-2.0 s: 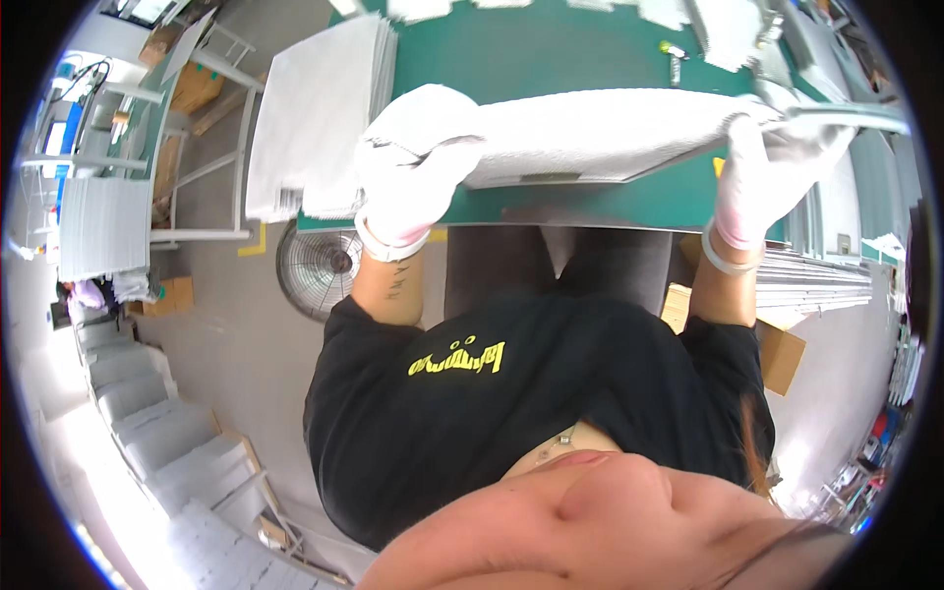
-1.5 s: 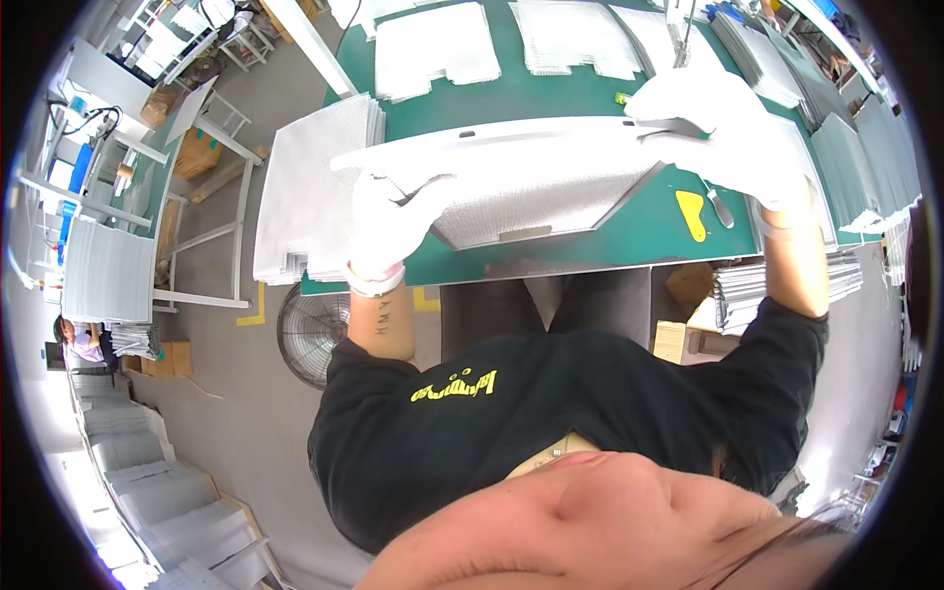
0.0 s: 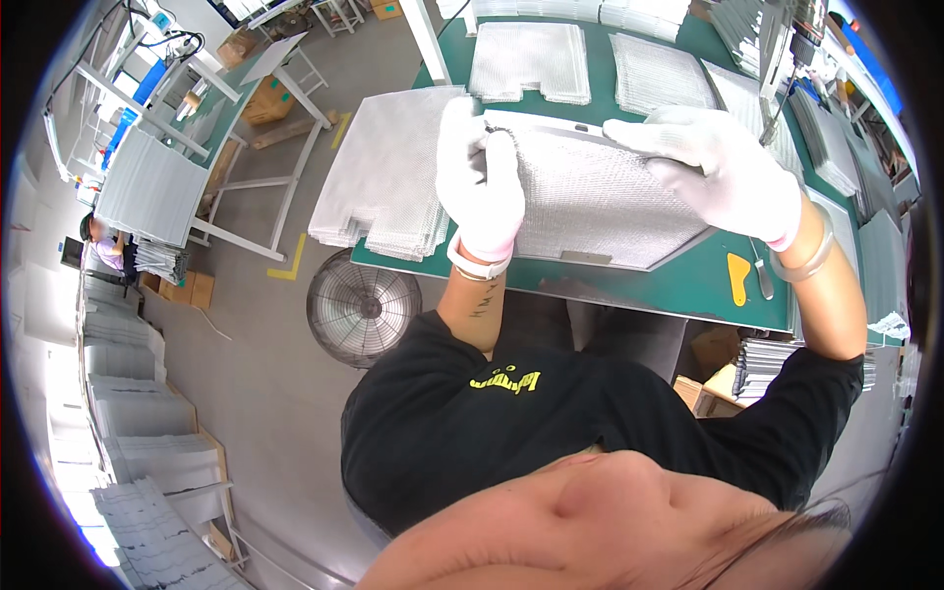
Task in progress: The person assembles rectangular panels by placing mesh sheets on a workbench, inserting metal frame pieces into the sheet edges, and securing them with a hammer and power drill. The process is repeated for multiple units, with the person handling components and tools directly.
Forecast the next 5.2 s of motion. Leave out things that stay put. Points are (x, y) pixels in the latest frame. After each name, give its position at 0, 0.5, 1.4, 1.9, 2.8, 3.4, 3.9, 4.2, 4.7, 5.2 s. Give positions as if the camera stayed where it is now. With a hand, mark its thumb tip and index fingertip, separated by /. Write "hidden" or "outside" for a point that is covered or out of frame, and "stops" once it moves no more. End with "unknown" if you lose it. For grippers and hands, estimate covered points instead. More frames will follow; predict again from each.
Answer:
metal-framed mesh panel: (590, 195) (589, 199) (596, 222) (589, 215) (601, 194) (588, 167) (600, 157) stops
hammer with yellow head and black grip: (697, 167) (697, 167) (697, 167) (697, 167) (697, 167) (712, 190) (861, 226) (839, 223) (790, 220) (757, 251)
left hand: (491, 135)/(470, 104) (494, 143)/(486, 115) (504, 164)/(500, 141) (498, 154)/(489, 124) (486, 147)/(480, 127) (684, 193)/(721, 200) (703, 206)/(710, 162) (704, 203)/(712, 156) (704, 201)/(716, 156) (707, 208)/(714, 168)
right hand: (669, 167)/(618, 134) (665, 173)/(619, 142) (542, 179)/(533, 151) (588, 164)/(564, 141) (732, 139)/(734, 98) (711, 211)/(718, 194) (826, 297)/(847, 243) (820, 280)/(835, 235) (798, 294)/(800, 251) (760, 307)/(762, 261)

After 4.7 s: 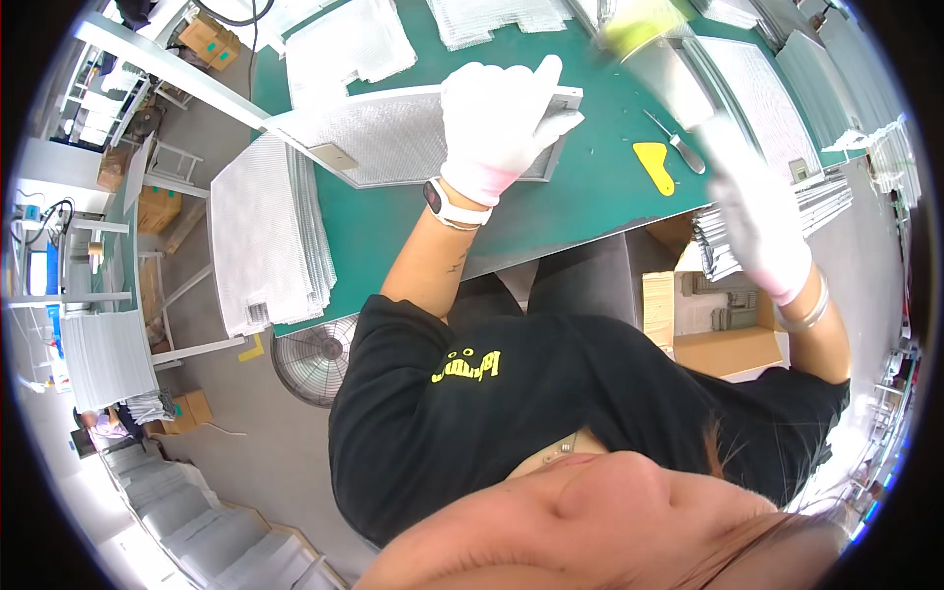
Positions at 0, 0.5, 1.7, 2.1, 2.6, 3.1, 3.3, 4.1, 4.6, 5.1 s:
metal-framed mesh panel: (422, 136) (422, 140) (423, 133) (418, 143) (417, 142) (415, 142) (412, 183) (525, 265) (555, 279) (571, 296)
hammer with yellow head and black grip: (681, 94) (658, 137) (608, 156) stops
power drill with grey screw feeder: hidden hidden (502, 13) (431, 32) (403, 82) outside (525, 15) (499, 38) (520, 65) (482, 108)
left hand: (566, 115)/(553, 61) (572, 123)/(555, 77) (578, 106)/(569, 101) (584, 108)/(582, 93) (571, 113)/(563, 101) (576, 122)/(561, 120) (557, 212)/(537, 227) (487, 183)/(471, 170) (522, 247)/(509, 241) (544, 278)/(538, 257)
right hand: (727, 176)/(709, 126) (688, 195)/(670, 144) outside outside outside unknown

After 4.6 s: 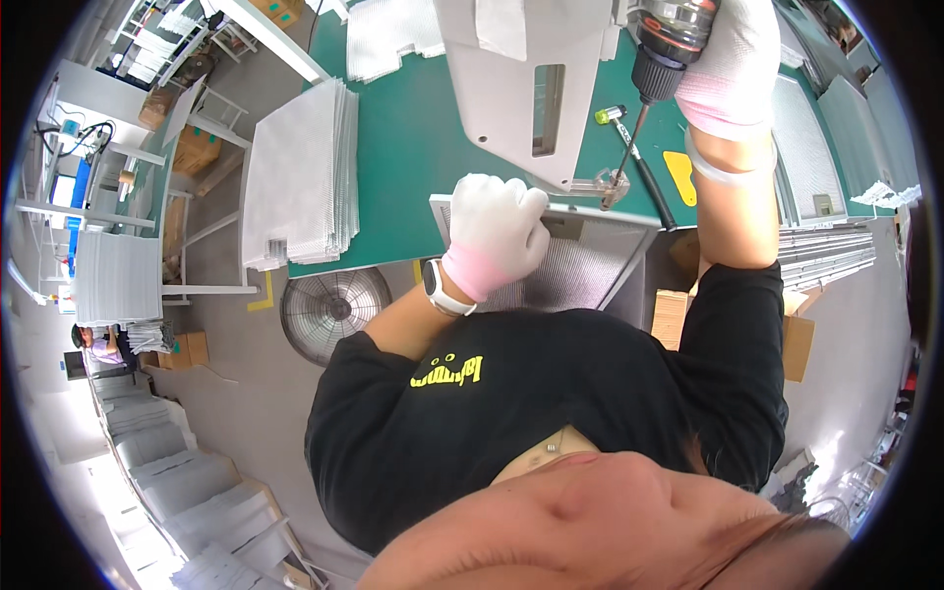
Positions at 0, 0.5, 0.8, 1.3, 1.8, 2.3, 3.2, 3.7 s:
metal-framed mesh panel: (568, 254) (580, 266) (580, 267) (586, 281) (586, 276) (557, 258) (792, 141) (795, 132)
power drill with grey screw feeder: (568, 59) (528, 94) (535, 102) (579, 127) (580, 105) (553, 35) outside outside
notched mesh sheet: (292, 174) (292, 174) (292, 174) (292, 174) (292, 174) (292, 174) (295, 163) (265, 170)
left hand: (542, 222)/(531, 212) (558, 251)/(555, 228) (555, 256)/(548, 236) (567, 271)/(576, 235) (565, 266)/(573, 231) (540, 227)/(532, 203) (329, 212)/(286, 213) (272, 211)/(243, 211)
right hand: outside outside (709, 20)/outside (655, 101)/(607, 69) (656, 93)/(614, 68) unknown

